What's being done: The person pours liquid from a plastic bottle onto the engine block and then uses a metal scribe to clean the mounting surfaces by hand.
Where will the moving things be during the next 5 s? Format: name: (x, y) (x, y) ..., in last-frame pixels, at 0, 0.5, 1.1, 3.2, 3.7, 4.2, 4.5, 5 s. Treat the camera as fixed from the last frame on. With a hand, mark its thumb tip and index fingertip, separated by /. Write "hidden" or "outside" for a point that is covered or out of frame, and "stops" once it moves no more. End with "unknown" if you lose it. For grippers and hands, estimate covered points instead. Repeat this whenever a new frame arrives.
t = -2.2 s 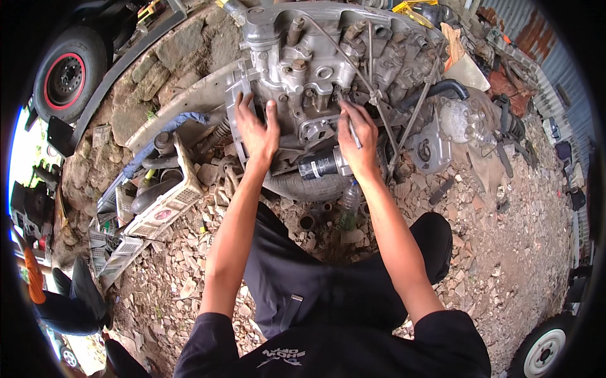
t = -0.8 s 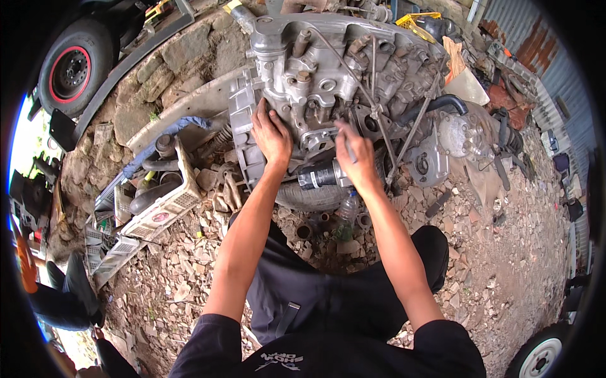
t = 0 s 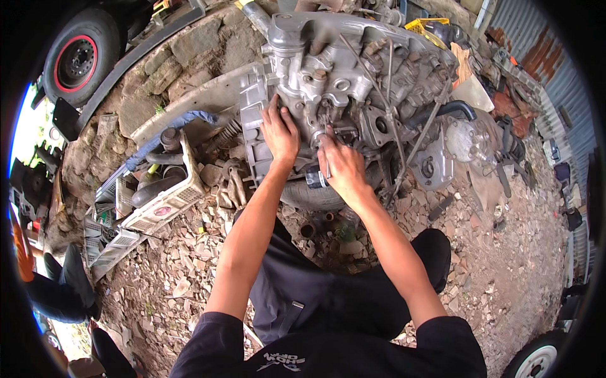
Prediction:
metal scribe: (326, 159) (334, 144) (336, 152) (356, 160) (354, 164) (350, 156) (358, 145) (357, 143)
right hand: (324, 141)/(323, 137) (329, 133)/(325, 126) (336, 135)/(330, 131) (356, 145)/(353, 141) (352, 152)/(351, 140) (351, 142)/(348, 139) (355, 132)/(353, 130) (355, 126)/(351, 124)

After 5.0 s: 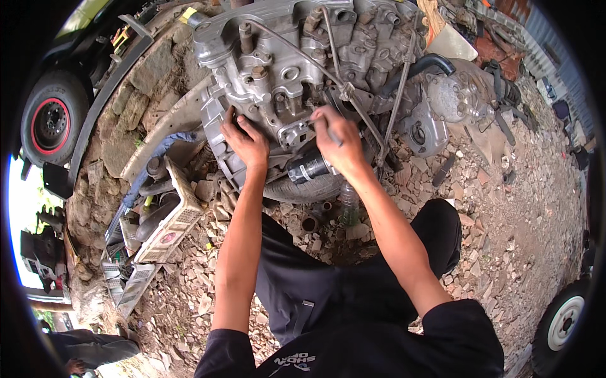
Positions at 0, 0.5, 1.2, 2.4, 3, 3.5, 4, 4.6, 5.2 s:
metal scribe: (328, 129) (337, 120) (344, 127) (342, 127) (338, 125) (339, 128) (340, 123) (339, 132) (344, 136)
right hand: (320, 111)/(316, 110) (322, 110)/(321, 111) (338, 123)/(335, 110) (336, 119)/(336, 111) (335, 118)/(334, 110) (332, 119)/(332, 111) (334, 118)/(331, 111) (327, 122)/(320, 111) (332, 118)/(331, 109)

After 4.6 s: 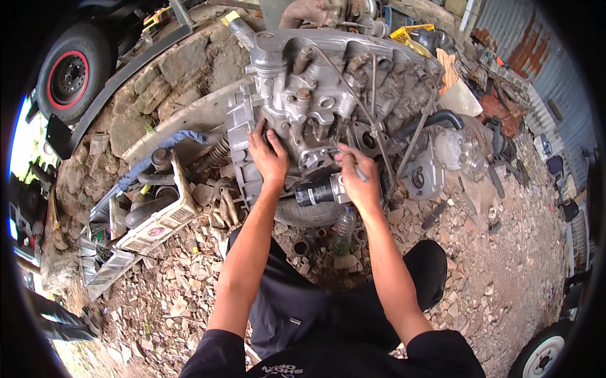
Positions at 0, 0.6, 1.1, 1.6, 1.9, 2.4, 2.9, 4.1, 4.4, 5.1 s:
metal scribe: (353, 164) (357, 169) (357, 154) (351, 156) (346, 160) (356, 156) (335, 168) (340, 154) (328, 160) (330, 159)
right hand: (345, 154)/(340, 143) (350, 151)/(350, 143) (353, 151)/(350, 144) (351, 148)/(348, 137) (348, 149)/(344, 137) (352, 148)/(347, 141) (328, 159)/(326, 143) (327, 154)/(326, 140) stops

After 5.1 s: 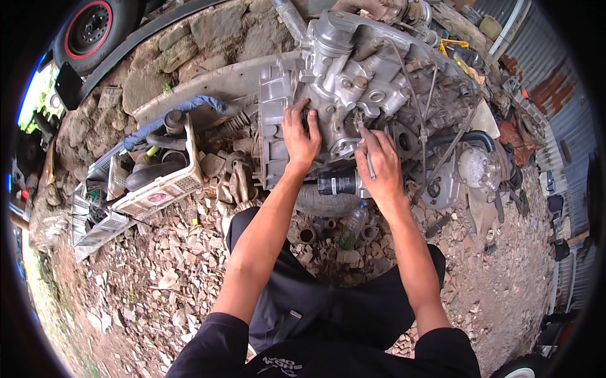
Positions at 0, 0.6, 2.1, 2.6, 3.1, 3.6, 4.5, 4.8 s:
metal scribe: (366, 152) (368, 157) (381, 157) (380, 162) (382, 163) (377, 162) (376, 171) (369, 171)
right hand: (360, 149)/(365, 129) (364, 145)/(365, 131) (377, 144)/(368, 137) (382, 149)/(374, 141) (380, 155)/(377, 147) (370, 156)/(368, 148) (377, 155)/(374, 143) (370, 154)/(367, 143)

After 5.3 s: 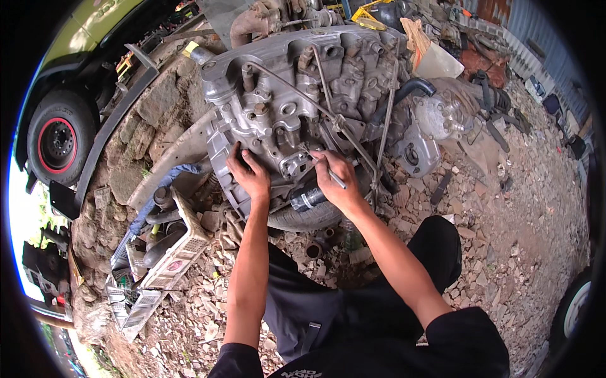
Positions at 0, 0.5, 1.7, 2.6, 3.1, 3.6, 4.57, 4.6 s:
metal scribe: (327, 170) (322, 157) (328, 145) (327, 150) (326, 146) (322, 155) (332, 144) (333, 144)
right hand: (318, 154)/(315, 153) (314, 143)/(312, 139) (313, 141)/(314, 131) (316, 139)/(315, 129) (315, 138)/(313, 127) (313, 143)/(310, 133) (319, 136)/(318, 130) (319, 137)/(318, 131)

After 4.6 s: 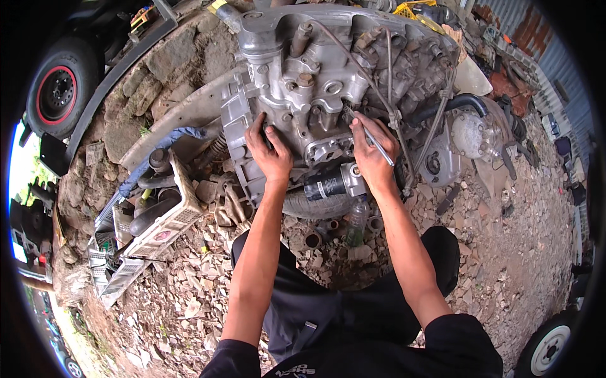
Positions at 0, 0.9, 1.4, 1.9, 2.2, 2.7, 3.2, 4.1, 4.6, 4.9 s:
metal scribe: (370, 137) (379, 137) (369, 138) (371, 138) (370, 139) (367, 131) (365, 153) (358, 163) (360, 155) (365, 155)
right hand: (357, 126)/(356, 119) (359, 119)/(359, 115) (355, 123)/(355, 114) (354, 123)/(356, 116) (355, 125)/(355, 121) (352, 128)/(350, 127) (353, 141)/(352, 132) (353, 147)/(351, 138) (359, 144)/(360, 135) (361, 145)/(360, 141)

